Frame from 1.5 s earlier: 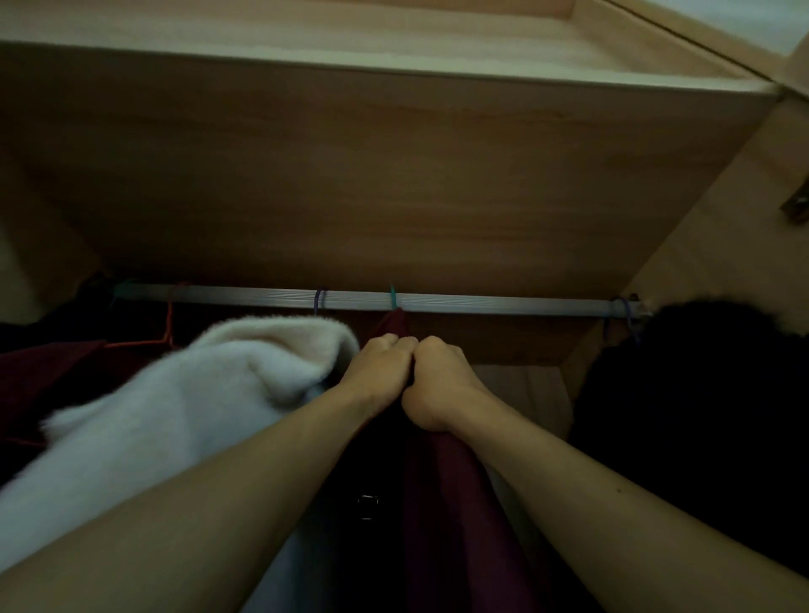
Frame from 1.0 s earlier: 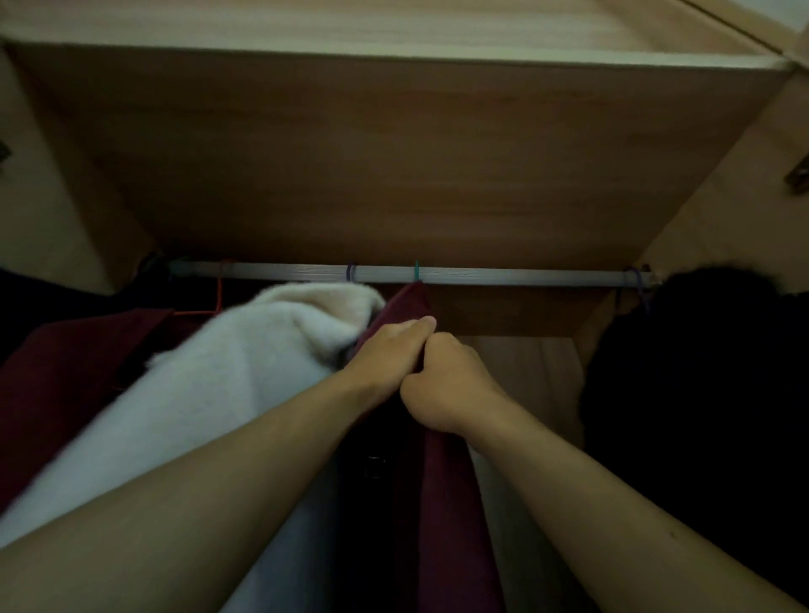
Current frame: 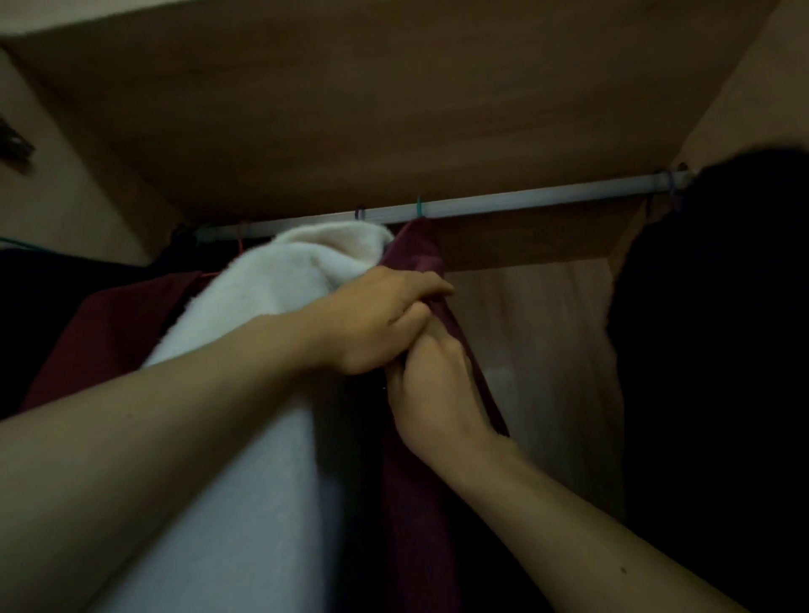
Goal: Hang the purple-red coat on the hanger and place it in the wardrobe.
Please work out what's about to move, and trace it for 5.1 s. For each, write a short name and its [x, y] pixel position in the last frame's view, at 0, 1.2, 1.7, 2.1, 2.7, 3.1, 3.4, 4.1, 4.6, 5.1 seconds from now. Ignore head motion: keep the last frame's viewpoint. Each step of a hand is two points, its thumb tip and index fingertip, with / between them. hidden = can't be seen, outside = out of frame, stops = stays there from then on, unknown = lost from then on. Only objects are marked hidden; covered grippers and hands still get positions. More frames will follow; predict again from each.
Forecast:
purple-red coat on a green hanger: [436, 487] [434, 469] [333, 471] [278, 482] [279, 513] [269, 567] [253, 546] [229, 546] [219, 590] [219, 590]
white fluffy coat: [247, 430] [208, 430] [68, 432] outside outside outside stops
left hand: [436, 300]/[458, 284] [348, 342]/[381, 314] [238, 343]/[264, 323] [169, 341]/[183, 333] [170, 452]/[231, 389] outside/[238, 528] outside outside outside unknown
right hand: [385, 342]/[399, 300] [316, 372]/[382, 341] [208, 375]/[260, 345] [145, 375]/[173, 368] [181, 449]/[236, 394] [237, 599]/[301, 530] outside/[258, 561] outside/[242, 581] outside unknown

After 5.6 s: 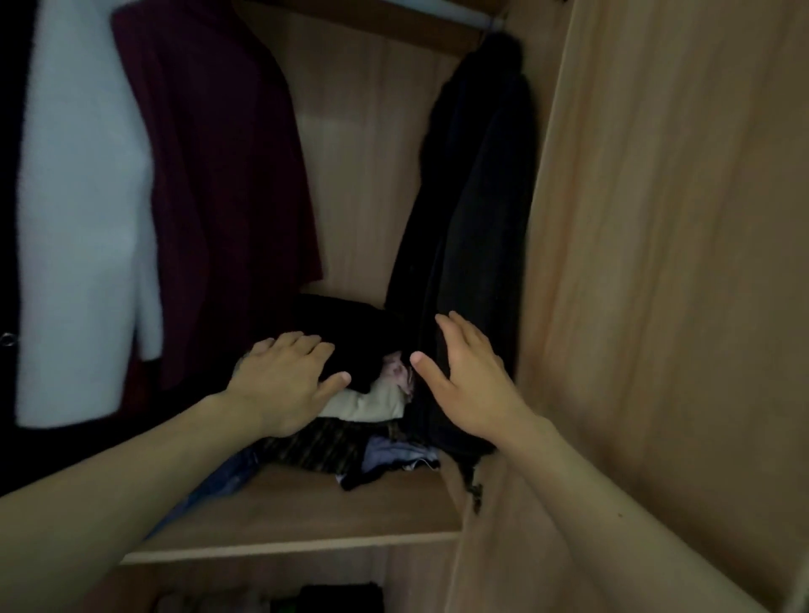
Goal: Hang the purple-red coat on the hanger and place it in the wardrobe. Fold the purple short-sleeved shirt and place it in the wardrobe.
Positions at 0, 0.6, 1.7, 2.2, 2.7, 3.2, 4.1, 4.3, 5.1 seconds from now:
left hand: [347, 373]/[334, 343] [440, 496]/[420, 438] unknown
right hand: [416, 353]/[441, 310] [539, 512]/[564, 423] unknown

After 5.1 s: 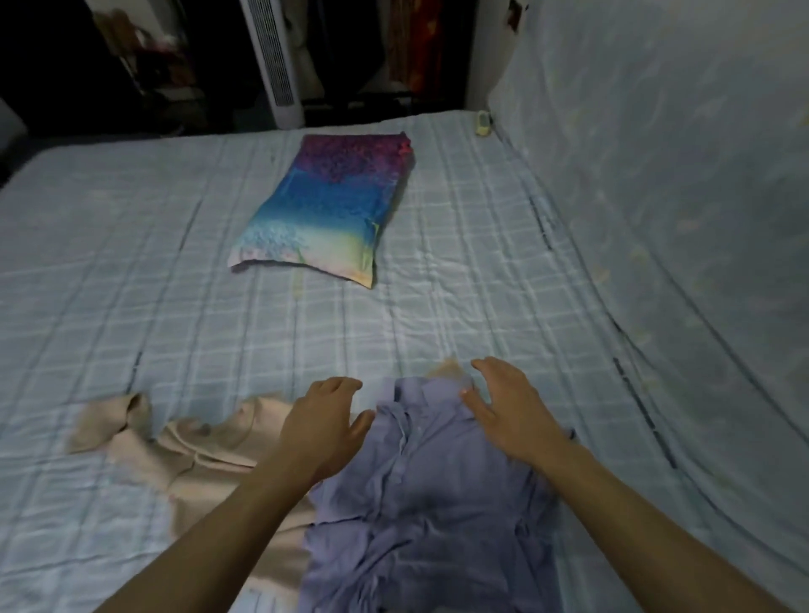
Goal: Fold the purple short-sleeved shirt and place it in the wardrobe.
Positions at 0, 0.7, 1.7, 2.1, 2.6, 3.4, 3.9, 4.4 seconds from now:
purple short-sleeved shirt: [436, 512] [436, 512] [438, 485] [434, 479] [413, 397] [405, 383] stops
left hand: [370, 408]/[359, 378] [381, 402]/[380, 392] [385, 388]/[384, 389] [379, 384]/[382, 379] [359, 302]/[362, 296] [362, 313]/[364, 297] [388, 410]/[393, 395] [401, 536]/[397, 504]
right hand: [463, 391]/[475, 361] [440, 401]/[446, 382] [461, 395]/[465, 387] [465, 378]/[461, 377] [452, 291]/[447, 286] [423, 302]/[429, 282] [433, 394]/[421, 378] [444, 477]/[430, 438]

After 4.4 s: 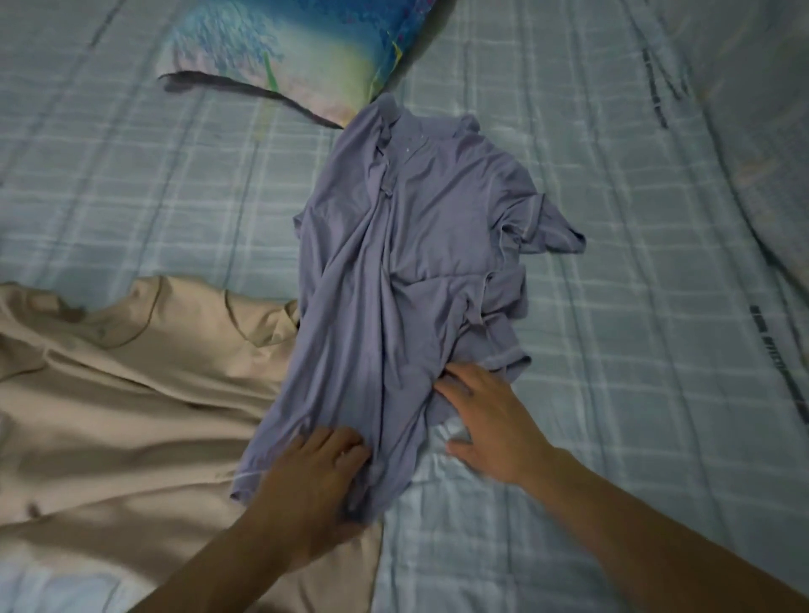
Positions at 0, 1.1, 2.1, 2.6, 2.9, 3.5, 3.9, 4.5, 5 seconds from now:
purple short-sleeved shirt: [398, 297] [408, 303] [416, 324] [421, 374] [428, 371] [428, 371] [428, 371] [423, 330] [407, 327]
left hand: [362, 537]/[364, 479] [281, 519]/[312, 508] [245, 543]/[256, 544] outside [331, 569]/[320, 555] [285, 336]/[286, 335] [314, 263]/[295, 226] [186, 214]/[186, 217] [230, 243]/[212, 220]
right hand: [448, 445]/[434, 382] [506, 478]/[501, 454] [537, 512]/[540, 520] outside [489, 533]/[504, 503] [444, 363]/[446, 338] [360, 301]/[373, 267] [333, 270]/[361, 242] [334, 265]/[354, 239]

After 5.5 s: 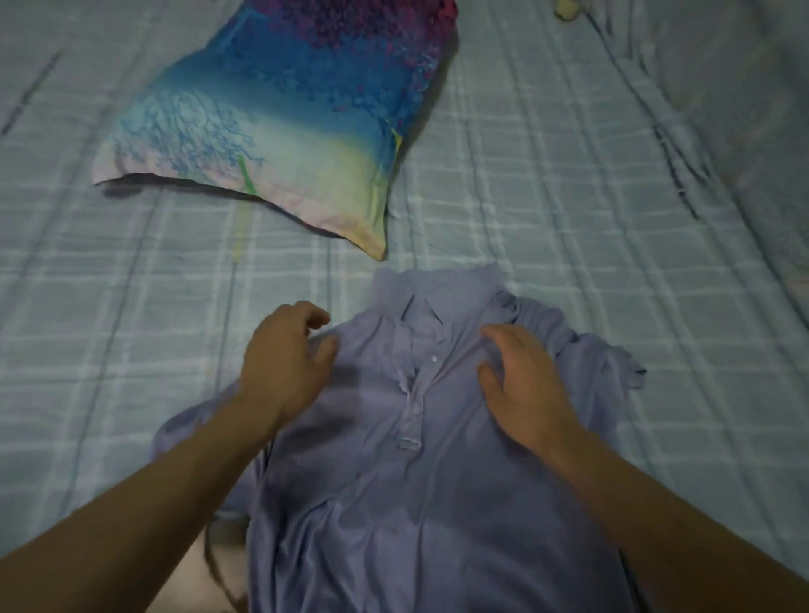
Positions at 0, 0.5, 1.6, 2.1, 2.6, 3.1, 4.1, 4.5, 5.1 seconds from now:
purple short-sleeved shirt: [436, 512] [441, 475] hidden hidden hidden hidden hidden hidden hidden
left hand: [330, 336]/[321, 316] [390, 312]/[374, 307] unknown
right hand: [484, 365]/[485, 335] [495, 309]/[510, 308] unknown

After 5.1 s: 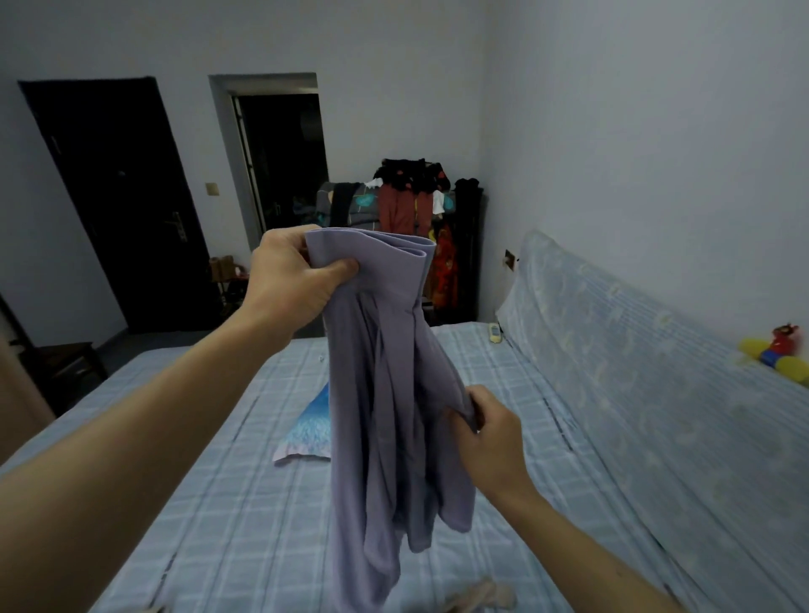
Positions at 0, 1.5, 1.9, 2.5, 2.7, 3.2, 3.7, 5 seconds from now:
purple short-sleeved shirt: [392, 423] [394, 443] [419, 444] [426, 463] [420, 469] [447, 463] [458, 477] [449, 386]
left hand: [355, 263]/[354, 246] [324, 279]/[327, 260] [332, 278]/[334, 255] [352, 299]/[355, 280] [359, 306]/[363, 286] [348, 309]/[349, 291] [376, 323]/[377, 312] [396, 281]/[395, 272]
right hand: [451, 410]/[459, 415] [467, 431]/[476, 426] [515, 408]/[518, 407] [537, 446]/[531, 443] [539, 446]/[543, 455] [557, 446]/[567, 452] [589, 446]/[591, 455] [538, 366]/[536, 365]

